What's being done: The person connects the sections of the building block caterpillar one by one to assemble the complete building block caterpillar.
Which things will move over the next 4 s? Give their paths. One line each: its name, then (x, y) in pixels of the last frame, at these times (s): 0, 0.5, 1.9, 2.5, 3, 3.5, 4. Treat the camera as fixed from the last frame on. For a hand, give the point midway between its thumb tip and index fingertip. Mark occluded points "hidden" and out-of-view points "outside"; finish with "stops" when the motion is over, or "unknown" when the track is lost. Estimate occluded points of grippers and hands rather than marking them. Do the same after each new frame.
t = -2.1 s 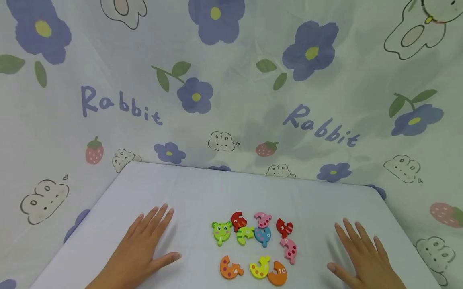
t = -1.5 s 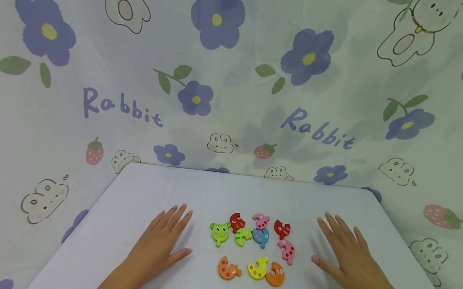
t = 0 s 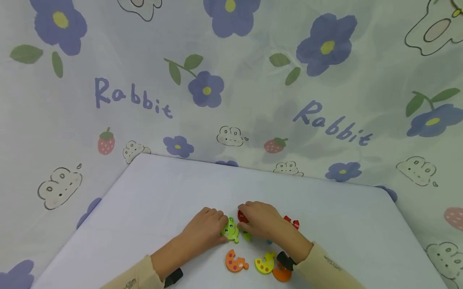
green caterpillar head block: (230, 230) (228, 231) (213, 233) stops
red number 2 block: (242, 217) hidden (240, 218) (237, 229) (226, 237) stops
left hand: (221, 236) (213, 238) (200, 246) stops
right hand: (234, 223) (235, 223) (237, 223) (233, 236) (221, 244) stops

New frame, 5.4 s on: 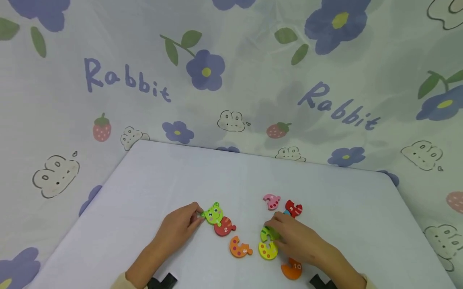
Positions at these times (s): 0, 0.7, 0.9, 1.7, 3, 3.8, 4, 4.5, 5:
green striped block: (268, 234) (274, 240) (275, 241) (266, 230) (240, 223) (237, 225) (237, 225) (245, 222) (248, 222)
right hand: (265, 241) (276, 250) (271, 251) (258, 237) (231, 229) (227, 231) (227, 231) (236, 228) (233, 242)

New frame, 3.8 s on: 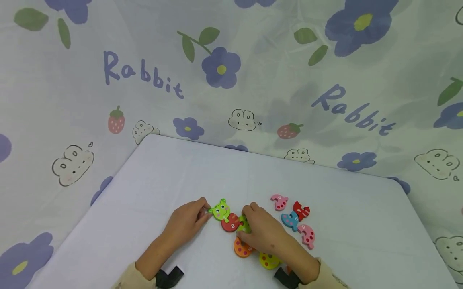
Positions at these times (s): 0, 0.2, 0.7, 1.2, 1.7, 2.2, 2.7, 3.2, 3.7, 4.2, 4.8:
green striped block: (245, 223) (245, 223) (253, 220) (256, 221) stops
orange dotted block: (242, 248) (242, 248) (242, 248) (242, 248) (234, 245) (233, 245) (237, 227) stops
left hand: (205, 216) (205, 216) (205, 216) (205, 215) (203, 215) (201, 213) (201, 213) (201, 213) (201, 213) (204, 210) (219, 217)
right hand: (235, 229) (234, 229) (243, 226) (241, 240) (228, 253) (227, 249) (228, 226) (227, 225) (250, 223) (251, 231) (251, 230)

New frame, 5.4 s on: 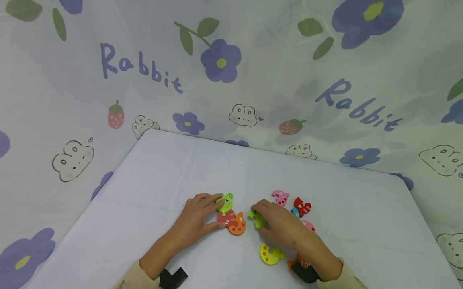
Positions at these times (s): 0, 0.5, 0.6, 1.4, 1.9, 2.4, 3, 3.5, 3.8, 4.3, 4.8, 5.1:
green striped block: (258, 218) (246, 213) (245, 213) (244, 217) (244, 218) (253, 215) (258, 215) (258, 215) (258, 215) (258, 215) (258, 215) hidden
small pink dotted block: (281, 197) (281, 197) (281, 197) (281, 197) (281, 197) (281, 197) (281, 197) (281, 197) (281, 197) (278, 199) (253, 207) (245, 214)
right hand: (250, 224) (239, 218) (238, 218) (237, 223) (237, 223) (246, 221) (263, 255) (278, 233) (279, 205) (273, 203) (247, 212) (238, 218)

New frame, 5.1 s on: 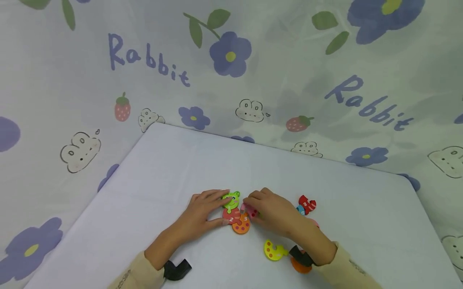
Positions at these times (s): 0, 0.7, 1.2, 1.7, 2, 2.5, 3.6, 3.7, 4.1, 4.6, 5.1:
red number 2 block: (231, 216) (222, 217) stops
green striped block: hidden hidden hidden (263, 213) (265, 214) (267, 221) (269, 219) stops
orange dotted block: (241, 225) (228, 231) stops
small pink dotted block: (250, 210) (241, 224) stops
right hand: (243, 215) (235, 229) (238, 225) (255, 219) (258, 221) (260, 227) (263, 225) (265, 226) (293, 209) (312, 209) (294, 221)

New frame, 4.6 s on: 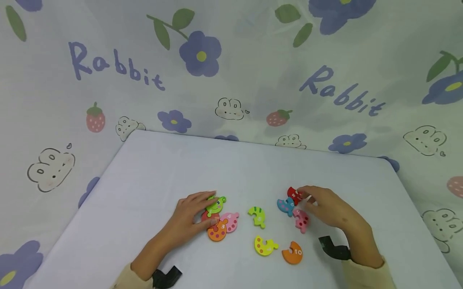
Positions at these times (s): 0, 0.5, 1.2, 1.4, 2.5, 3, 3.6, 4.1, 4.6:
green striped block: (258, 216) (258, 216) (257, 215) (256, 216) (241, 222) stops
blue block: (286, 206) (284, 209) hidden hidden (281, 210) (281, 210) (281, 210) (277, 212) (269, 216)
right hand: (296, 202) (280, 215) (255, 221) (249, 223) (233, 228) (237, 228) (279, 217) (273, 217) (264, 221)

